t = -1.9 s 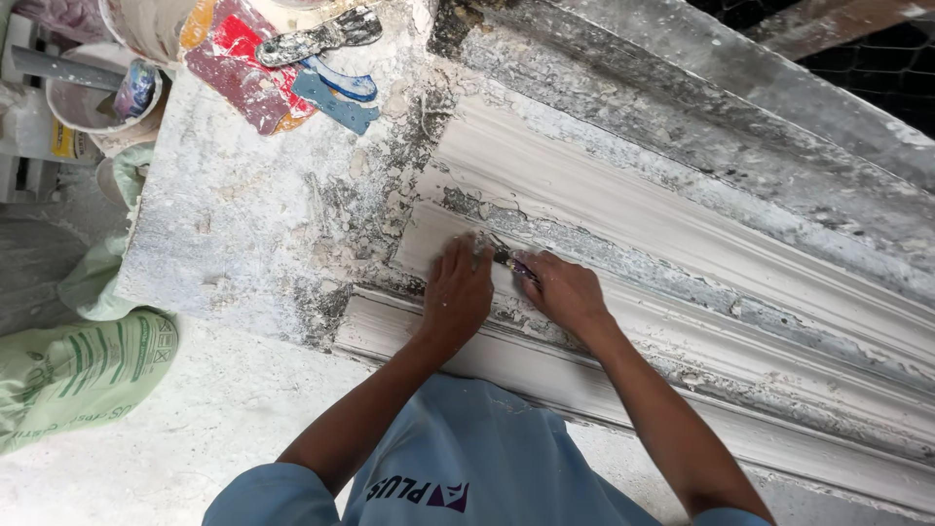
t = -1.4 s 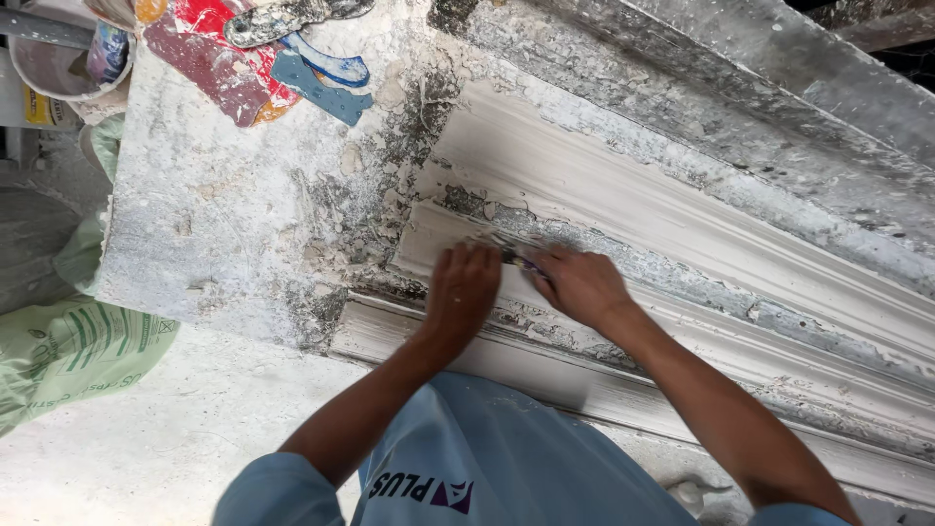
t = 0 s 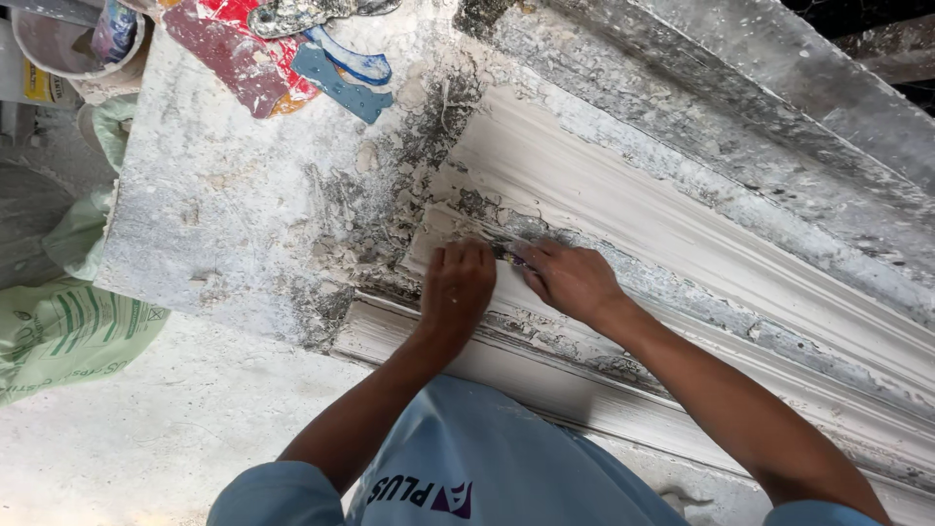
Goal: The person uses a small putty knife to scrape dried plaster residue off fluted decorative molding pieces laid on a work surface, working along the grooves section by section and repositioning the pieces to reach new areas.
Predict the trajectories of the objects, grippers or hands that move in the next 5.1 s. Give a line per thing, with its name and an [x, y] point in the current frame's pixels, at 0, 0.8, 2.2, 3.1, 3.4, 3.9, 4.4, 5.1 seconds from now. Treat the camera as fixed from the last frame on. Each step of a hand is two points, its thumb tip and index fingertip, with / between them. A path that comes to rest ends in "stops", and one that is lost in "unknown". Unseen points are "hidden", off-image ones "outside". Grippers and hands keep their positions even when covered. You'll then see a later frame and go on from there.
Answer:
small putty knife with purple handle: [504, 253] [522, 253] [495, 237] [494, 234] [456, 219] [381, 224] [455, 221] [488, 230]
small grey wad of plaster: hidden hidden hidden hidden hidden [464, 280] [582, 333] [653, 370]
left hand: [482, 265]/[482, 250] [480, 256]/[478, 243] [472, 247]/[467, 233] [467, 243]/[465, 234] [415, 234]/[426, 205] [385, 240]/[399, 233] [437, 256]/[428, 240] [460, 236]/[471, 217]
right hand: [527, 273]/[524, 250] [529, 269]/[524, 240] [514, 255]/[512, 232] [510, 252]/[504, 231] [481, 243]/[478, 221] [459, 320]/[459, 273] [570, 343]/[581, 325] [638, 368]/[659, 366]

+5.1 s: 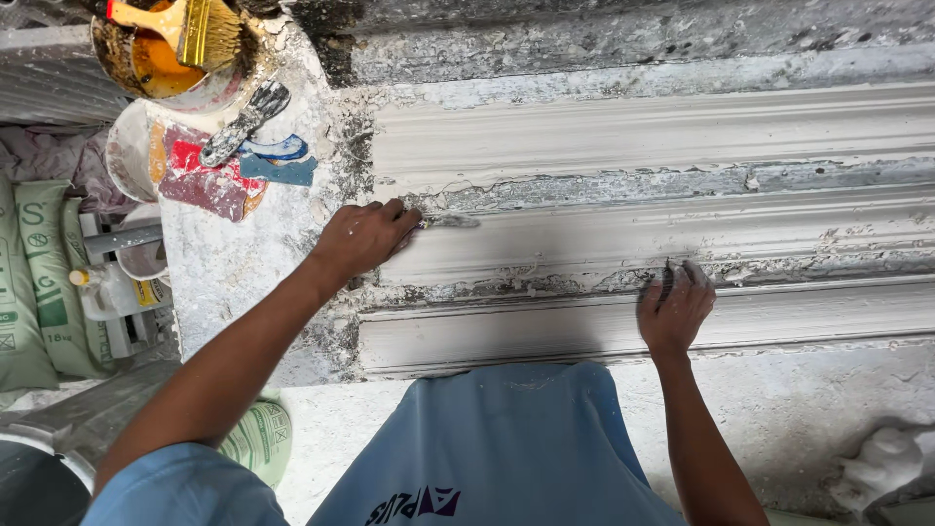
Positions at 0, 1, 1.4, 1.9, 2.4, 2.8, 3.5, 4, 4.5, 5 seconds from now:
small putty knife with purple handle: [431, 221] [450, 220] [455, 219] [501, 216] [568, 210] [602, 208] [658, 198] [699, 196] [804, 188] [827, 185]
small grey wad of plaster: [673, 276] [678, 275] [674, 268] [673, 267] [672, 265] [664, 267] [860, 255] [862, 249] [853, 248] outside
left hand: [409, 236]/[413, 218] [401, 220]/[436, 207] [408, 212]/[447, 200] [457, 208]/[492, 200] [548, 209]/[557, 198] [569, 204]/[590, 195] [619, 191]/[662, 184] [661, 190]/[686, 182] [772, 186]/[790, 178] [783, 173]/[824, 167]
right hand: [658, 281]/[678, 269] [654, 285]/[676, 264] [650, 280]/[668, 255] [646, 284]/[664, 255] [645, 281]/[662, 253] [636, 282]/[658, 253] [823, 261]/[857, 238] [829, 259]/[852, 231] [819, 261]/[846, 233] outside

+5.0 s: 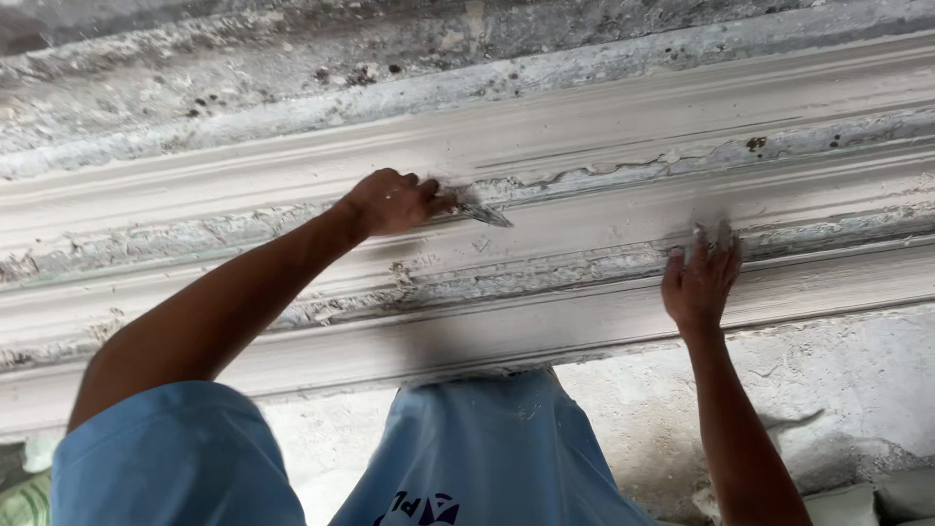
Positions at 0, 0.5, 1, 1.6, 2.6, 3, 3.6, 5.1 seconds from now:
small putty knife with purple handle: [467, 209] [481, 209] [501, 202] [469, 212] [519, 206] [532, 206] [543, 202] [610, 191]
small grey wad of plaster: [701, 241] [710, 237] [701, 242] [784, 224] stops
left hand: [417, 201]/[458, 191] [439, 208]/[469, 193] [460, 199]/[488, 185] [423, 213]/[463, 195] [472, 205]/[508, 191] [478, 214]/[519, 193] [501, 200]/[536, 188] [581, 194]/[600, 183]
right hand: [675, 251]/[698, 223] [680, 247]/[710, 217] [670, 247]/[707, 222] [745, 236]/[773, 207] [749, 236]/[793, 206] [746, 236]/[790, 209] [746, 236]/[790, 209] [744, 235]/[782, 210]

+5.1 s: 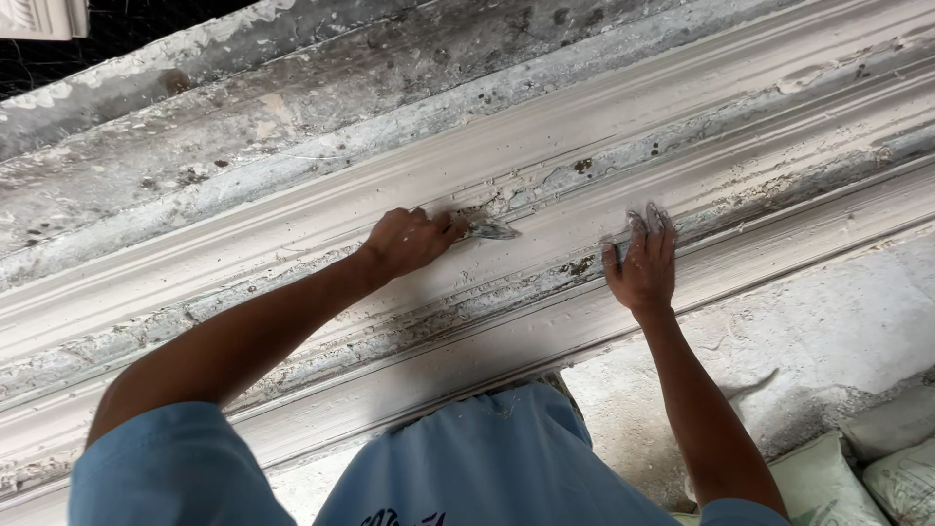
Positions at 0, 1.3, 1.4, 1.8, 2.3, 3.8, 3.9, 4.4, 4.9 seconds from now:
small putty knife with purple handle: [475, 226] [625, 167] [626, 163] [594, 180] [617, 166] [717, 134] [716, 136] [741, 131] [748, 131]
small grey wad of plaster: [637, 231] [809, 158] [811, 158] [808, 159] [856, 147] outside outside outside outside
left hand: [447, 235]/[465, 220] [580, 176]/[603, 158] [593, 168]/[623, 152] [567, 186]/[586, 169] [592, 177]/[622, 153] [677, 146]/[701, 126] [680, 139]/[704, 122] [706, 134]/[729, 119] [713, 138]/[738, 121]
right hand: [608, 243]/[634, 214] [785, 171]/[813, 138] [782, 168]/[815, 136] [779, 168]/[811, 142] [817, 169]/[839, 137] [901, 135]/outside [903, 134]/outside [905, 137]/outside [932, 141]/outside

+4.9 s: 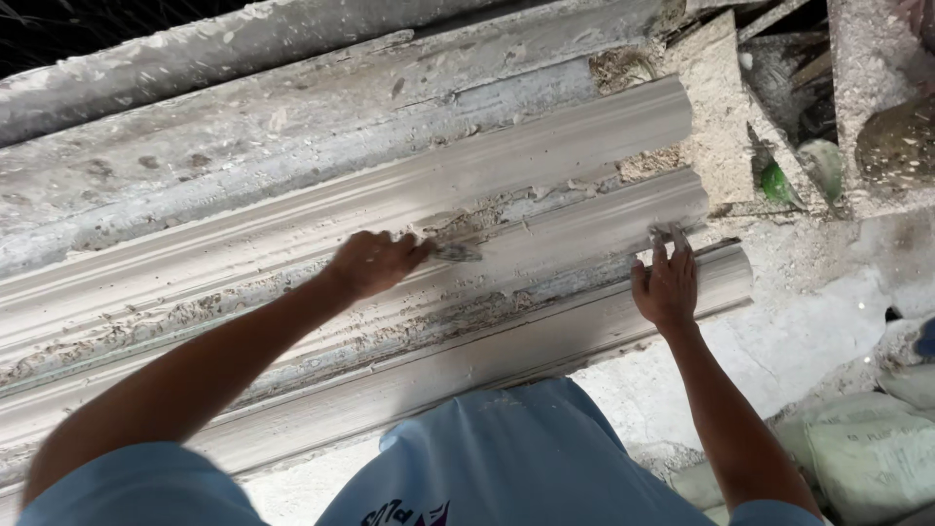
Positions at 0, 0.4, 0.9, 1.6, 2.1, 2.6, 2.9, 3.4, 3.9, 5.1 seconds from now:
small putty knife with purple handle: [441, 250] [460, 244] [470, 239] [551, 214] [573, 208] [594, 200] [658, 183] [701, 168] [489, 290] outside
small grey wad of plaster: [665, 240] [662, 243] [658, 244] [658, 244] [657, 246] [656, 245] [659, 244] [658, 241] [663, 237] [133, 473]
left hand: [406, 255]/[429, 241] [422, 245]/[447, 229] [434, 242]/[462, 227] [509, 229]/[532, 208] [540, 218]/[556, 196] [564, 207]/[578, 191] [623, 190]/[639, 174] [667, 175]/[678, 160] [485, 312]/[478, 300] outside
right hand: [637, 263]/[656, 236] [632, 261]/[654, 233] [630, 259]/[651, 234] [632, 261]/[649, 234] [630, 261]/[647, 233] [630, 259]/[647, 232] [635, 258]/[651, 229] [635, 259]/[648, 230] [643, 248]/[659, 221] [131, 475]/[121, 474]

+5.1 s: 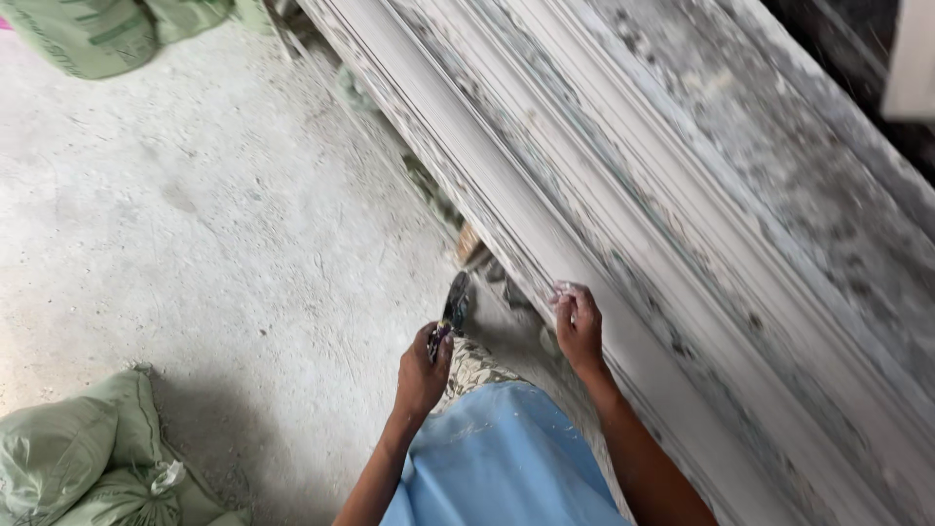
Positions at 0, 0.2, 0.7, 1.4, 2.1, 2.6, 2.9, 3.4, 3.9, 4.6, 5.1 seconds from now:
small putty knife with purple handle: [450, 314] [409, 260] [366, 104] outside outside outside outside outside outside outside outside
small grey wad of plaster: [565, 297] [527, 233] [473, 92] [461, 27] [459, 31] [458, 32] [458, 32] [459, 31] [459, 29] [457, 27] [481, 102]
left hand: [447, 337]/[440, 323] [412, 282]/[403, 270] [372, 132]/[358, 109] [399, 6]/outside outside outside outside outside outside outside outside
right hand: [563, 296]/[559, 287] [522, 235]/[519, 226] [466, 88]/[466, 94] [447, 39]/[456, 24] [443, 43]/[454, 27] [443, 44]/[453, 28] [443, 44]/[452, 29] [443, 42]/[453, 28] [443, 41]/[453, 27] [441, 38]/[453, 24] [457, 107]/[478, 97]

